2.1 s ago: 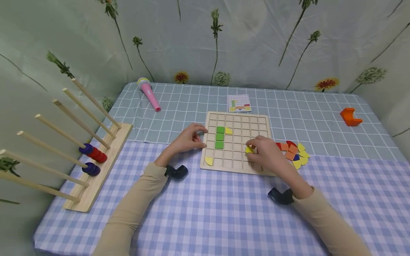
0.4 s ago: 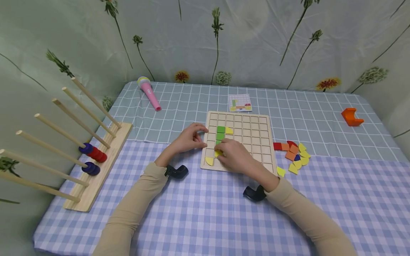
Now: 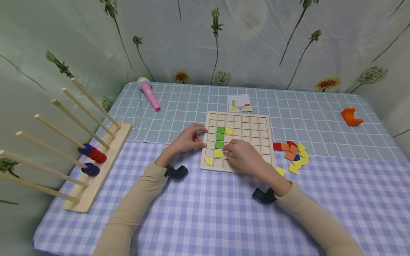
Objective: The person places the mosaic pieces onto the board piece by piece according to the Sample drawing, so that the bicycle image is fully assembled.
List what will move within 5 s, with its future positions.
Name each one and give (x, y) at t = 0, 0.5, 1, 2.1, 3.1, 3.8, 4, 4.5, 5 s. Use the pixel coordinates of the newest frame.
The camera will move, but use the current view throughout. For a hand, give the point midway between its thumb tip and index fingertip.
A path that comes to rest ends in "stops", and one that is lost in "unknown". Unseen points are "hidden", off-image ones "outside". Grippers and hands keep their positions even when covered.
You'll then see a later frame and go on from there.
yellow quarter-circle tile: (302, 147) (302, 147) hidden (302, 148) (256, 147) (223, 151) (217, 151) (210, 152) (208, 153)
right hand: (223, 153) (263, 150) (295, 146) (302, 149) (256, 149) (219, 153) (214, 153) (207, 153) (206, 153)

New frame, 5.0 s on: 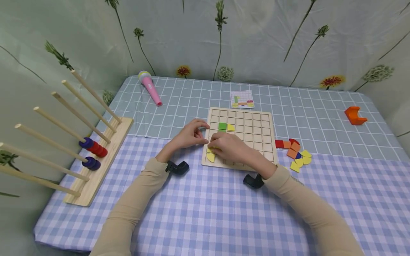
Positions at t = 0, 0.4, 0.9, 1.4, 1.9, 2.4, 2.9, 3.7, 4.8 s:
yellow quarter-circle tile: (306, 154) (306, 154) (306, 154) (305, 153) (305, 153) (303, 149) (301, 147) (266, 156) (220, 160)
right hand: (208, 150) (218, 150) (259, 155) (296, 155) (307, 156) (302, 152) (301, 151) (268, 159) (219, 163)

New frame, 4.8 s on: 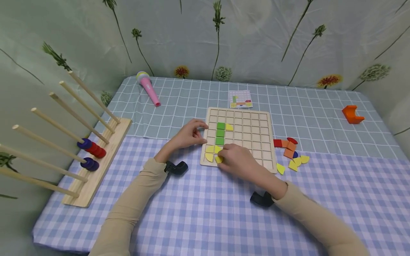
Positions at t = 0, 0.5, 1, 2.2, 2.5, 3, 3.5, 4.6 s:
orange square tile: (291, 146) (291, 146) (291, 146) (291, 146) (291, 146) (291, 146) (291, 145) (257, 150)
right hand: (217, 162) (216, 161) (218, 159) (288, 148) (294, 149) (292, 149) (293, 149) (257, 152)

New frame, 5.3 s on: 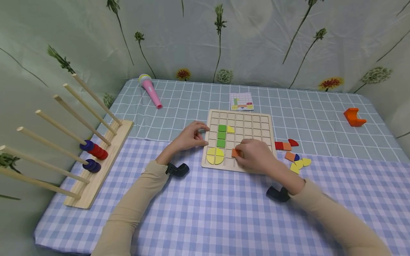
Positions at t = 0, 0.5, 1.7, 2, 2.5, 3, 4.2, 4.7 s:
orange square tile: (287, 146) (287, 146) (287, 146) (287, 146) (288, 146) (290, 147) (264, 152) (248, 153)
right hand: (235, 155) (228, 155) (271, 146) (283, 146) (286, 148) (289, 149) (263, 155) (248, 154)

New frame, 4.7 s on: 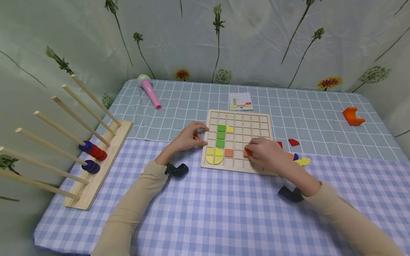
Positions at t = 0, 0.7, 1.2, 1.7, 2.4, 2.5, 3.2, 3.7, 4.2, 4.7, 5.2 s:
orange square tile: (247, 153) (238, 154) stops
orange square tile: (290, 156) (290, 156) (290, 156) (290, 157) (290, 158) (289, 158) (289, 158) (282, 156) (260, 156) (249, 157) (247, 157)
right hand: (247, 154) (235, 156) (243, 153) (268, 154) (288, 159) (289, 159) (288, 161) (281, 159) (257, 158) (246, 158) (245, 160)

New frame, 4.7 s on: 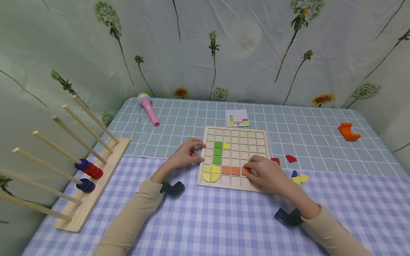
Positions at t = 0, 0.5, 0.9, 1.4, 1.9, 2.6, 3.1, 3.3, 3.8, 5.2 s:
dark blue curved tile: (294, 174) (294, 174) (294, 174) (295, 174) (295, 174) (288, 170) (282, 168) (277, 167) (252, 170) (235, 176)
right hand: (243, 172) (242, 174) (251, 173) (284, 174) (295, 177) (287, 174) (281, 171) (275, 170) (251, 173) (234, 177)

